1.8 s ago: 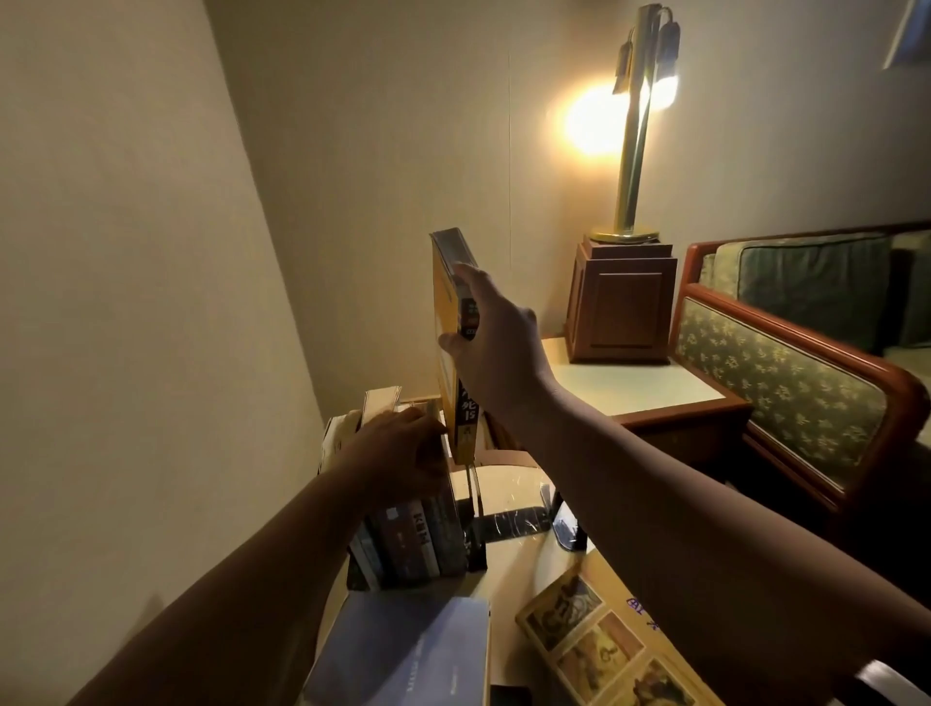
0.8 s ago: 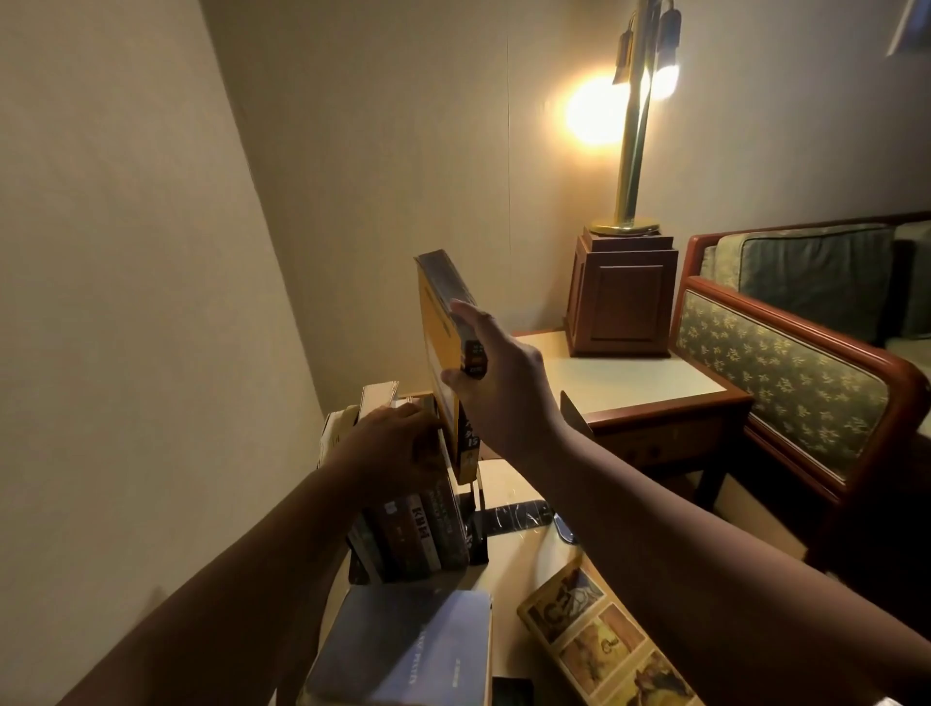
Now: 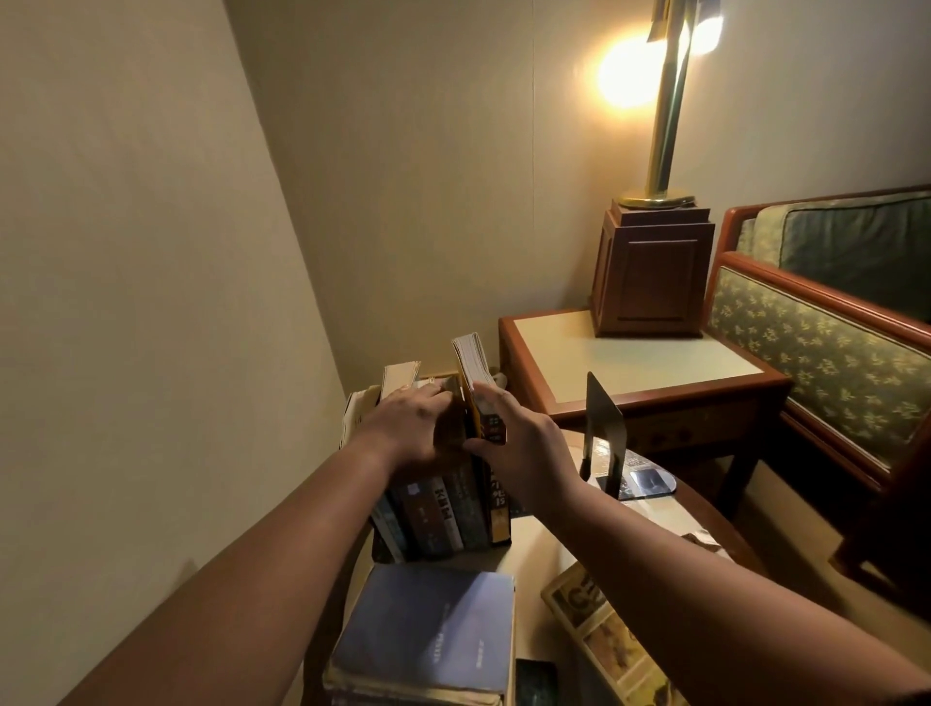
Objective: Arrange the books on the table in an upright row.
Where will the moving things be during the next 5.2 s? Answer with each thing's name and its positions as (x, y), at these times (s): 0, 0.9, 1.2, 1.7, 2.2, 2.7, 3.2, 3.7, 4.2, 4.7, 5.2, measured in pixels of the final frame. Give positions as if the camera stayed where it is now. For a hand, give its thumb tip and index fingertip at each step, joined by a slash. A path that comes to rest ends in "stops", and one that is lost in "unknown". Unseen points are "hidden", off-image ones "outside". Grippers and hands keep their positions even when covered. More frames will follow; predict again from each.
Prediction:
orange book with black spine: (484, 440) (486, 451) (487, 457) stops
yellow illustrated book: (618, 640) (618, 640) (618, 640) (618, 640) (715, 683) (745, 659) (745, 642) (689, 621) (589, 460) (522, 445) (508, 450)
left hand: (447, 438)/(450, 402) (458, 455)/(475, 380) (507, 452)/(495, 375) (507, 453)/(498, 400) (505, 456)/(496, 401) (503, 454)/(496, 398) (504, 452)/(497, 397) (504, 455)/(498, 398) (498, 454)/(499, 397) (499, 454)/(495, 378) (497, 462)/(506, 380)
right hand: (469, 440)/(476, 380) (497, 491)/(500, 421) (484, 528)/(483, 439) (547, 533)/(513, 480) (594, 685)/(578, 576) (605, 671)/(572, 561) (611, 624)/(575, 555) (587, 534)/(568, 463) (563, 412)/(580, 357) (522, 421)/(536, 387) (528, 434)/(510, 426)

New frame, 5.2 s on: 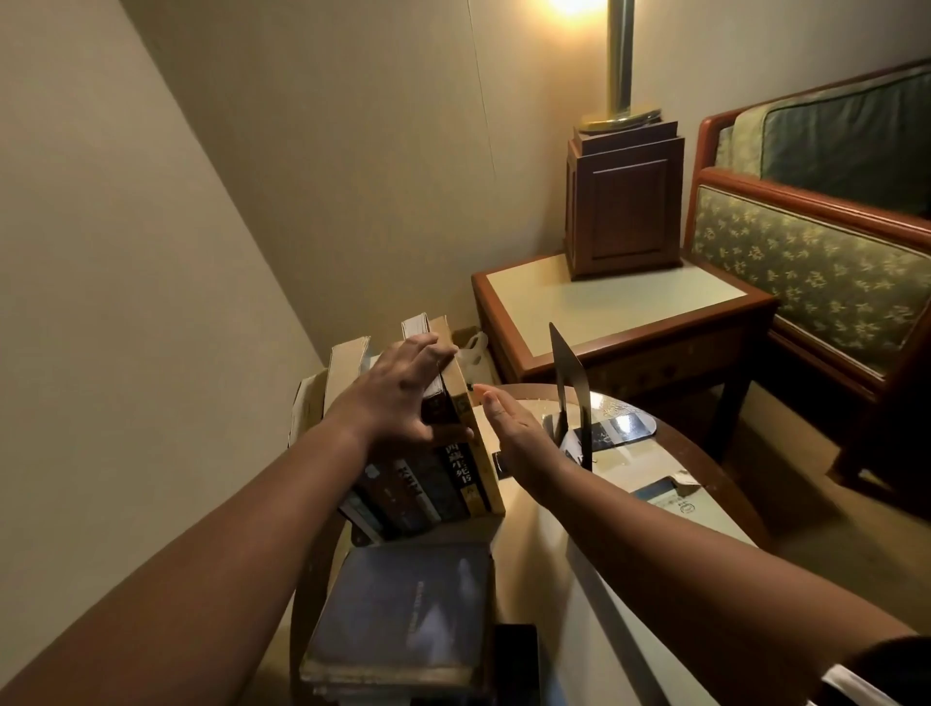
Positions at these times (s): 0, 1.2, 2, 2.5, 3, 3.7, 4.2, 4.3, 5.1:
white book with teal stripe: (662, 597) (662, 597) (699, 626) (720, 624) (676, 612) (550, 474) (553, 481) (551, 477) (481, 406)
left hand: (454, 433)/(454, 345) (482, 413)/(463, 369) (477, 416)/(461, 370) (476, 414)/(461, 369) (478, 415)/(461, 368) (475, 414)/(462, 367) (470, 411)/(463, 370) (470, 411)/(462, 370) (474, 414)/(457, 338)
right hand: (483, 400)/(468, 392) (501, 436)/(498, 434) (578, 602)/(582, 507) (597, 587)/(582, 500) (578, 551)/(549, 476) (558, 439)/(578, 403) (581, 460)/(552, 408) (579, 447)/(555, 393) (477, 381)/(466, 348)

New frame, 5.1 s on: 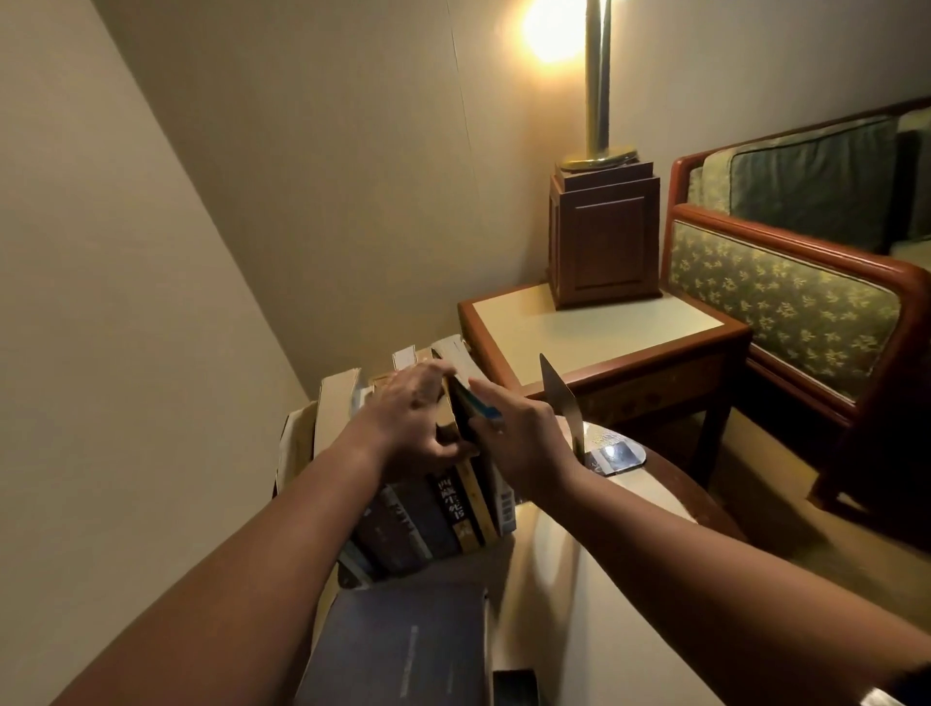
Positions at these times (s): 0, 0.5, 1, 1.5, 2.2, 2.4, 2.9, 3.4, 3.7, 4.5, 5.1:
thick worn lavender book: (396, 648) (396, 648) (396, 648) (396, 648) (396, 648) (396, 648) (440, 648) (555, 593) (563, 591) (552, 603) (654, 519)
left hand: (469, 448)/(451, 371) (462, 446)/(460, 376) (466, 441)/(467, 373) (488, 429)/(475, 388) (490, 433)/(474, 390) (485, 429)/(471, 386) (484, 425)/(472, 384) (488, 431)/(471, 385) stops
right hand: (472, 415)/(461, 381) (490, 420)/(476, 400) (478, 428)/(472, 415) (483, 428)/(474, 414) (497, 529)/(494, 489) (447, 637)/(434, 569) outside/(459, 670) (616, 670)/(573, 612) (618, 587)/(600, 534) (600, 612)/(618, 554) (677, 496)/(651, 442)

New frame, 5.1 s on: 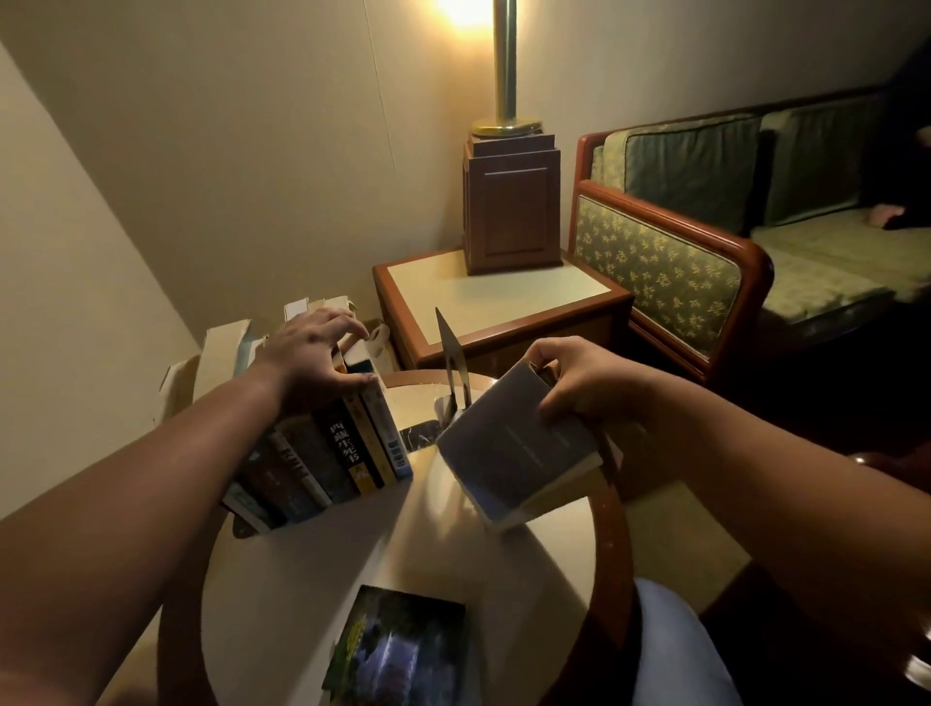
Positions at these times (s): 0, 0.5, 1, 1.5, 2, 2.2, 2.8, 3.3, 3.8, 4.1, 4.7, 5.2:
thick worn lavender book: (518, 444) (519, 442) (522, 439) (504, 451) (521, 449) (525, 448) (519, 447) (478, 464) (431, 415) (406, 404) stops
left hand: (375, 375)/(365, 335) (375, 374)/(365, 335) (374, 371)/(365, 334) (374, 370)/(365, 335) (374, 371)/(365, 333) (375, 372)/(366, 335) (374, 374)/(365, 334) (375, 374)/(364, 334) (373, 373)/(366, 332) (374, 373)/(367, 331) (374, 374)/(369, 336) (407, 385)/(420, 339)
right hand: (535, 423)/(519, 380) (507, 391)/(476, 347) (501, 406)/(463, 377) (488, 409)/(449, 399) (478, 426)/(493, 421) (492, 421)/(504, 379) (492, 433)/(493, 375) (474, 444)/(461, 395) (418, 387)/(414, 344) (387, 382)/(401, 334) (404, 452)/(407, 384) (395, 424)/(411, 360)

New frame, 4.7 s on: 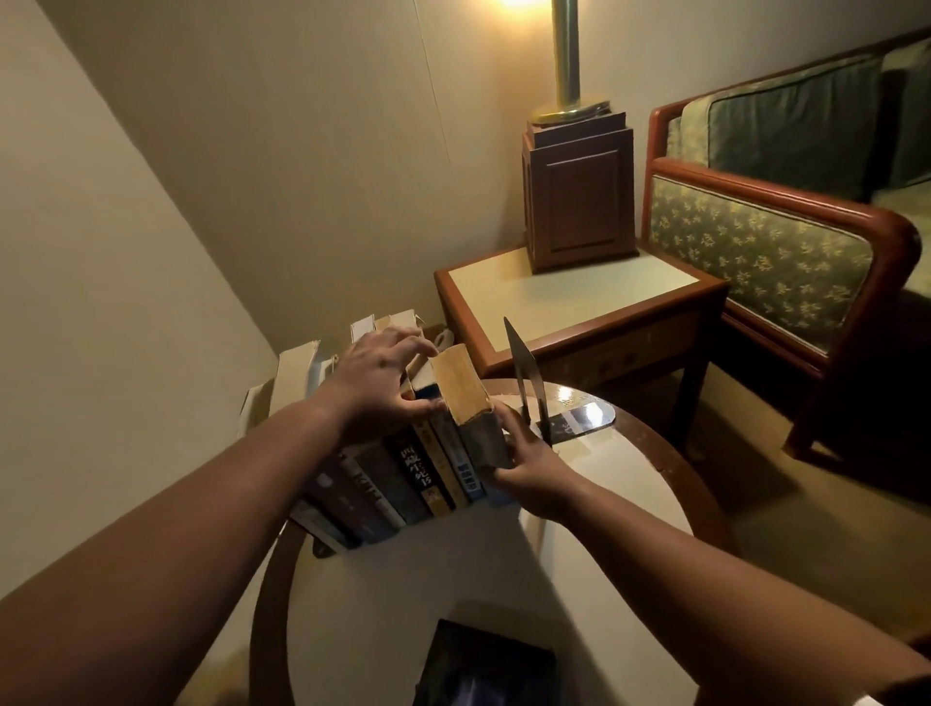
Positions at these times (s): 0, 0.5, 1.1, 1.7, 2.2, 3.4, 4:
small dark book with waterfall cover: (487, 673) (487, 673) (487, 673) (490, 656) (577, 537) (605, 479) (542, 473)
left hand: (443, 399)/(435, 353) (478, 406)/(490, 354) (474, 398)/(487, 366) stops
right hand: (477, 478)/(478, 402) (466, 445)/(480, 374) (497, 480)/(496, 432) outside/(477, 632) (599, 586)/(557, 522) (606, 508)/(594, 458) (548, 491)/(543, 444)

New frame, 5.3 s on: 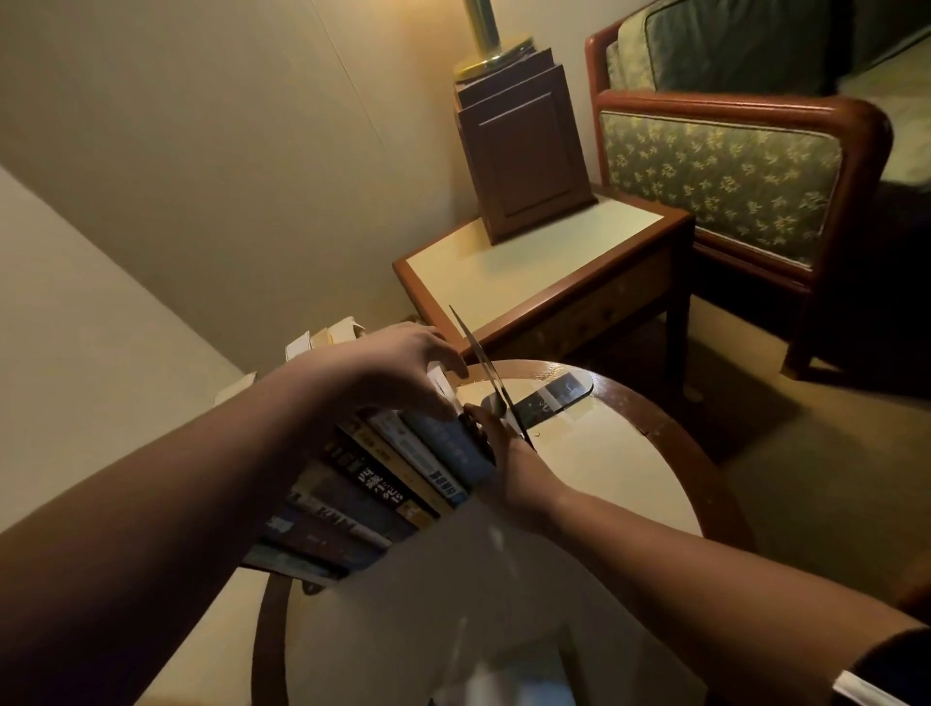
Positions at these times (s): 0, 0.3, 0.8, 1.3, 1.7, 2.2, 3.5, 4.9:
thin light blue book with colorful blocks: (506, 680) (506, 680) (506, 680) (506, 680) outside (559, 576) (575, 474) (566, 452)
left hand: (455, 409)/(469, 375) (442, 427)/(462, 399) (435, 425)/(460, 397) (430, 423)/(457, 400) (432, 425)/(455, 400) stops
right hand: (450, 465)/(458, 417) (461, 474)/(462, 437) (474, 476)/(475, 435) (533, 546)/(495, 497) outside/(501, 682) (600, 586)/(570, 549) (611, 491)/(638, 443) (603, 483)/(572, 427)

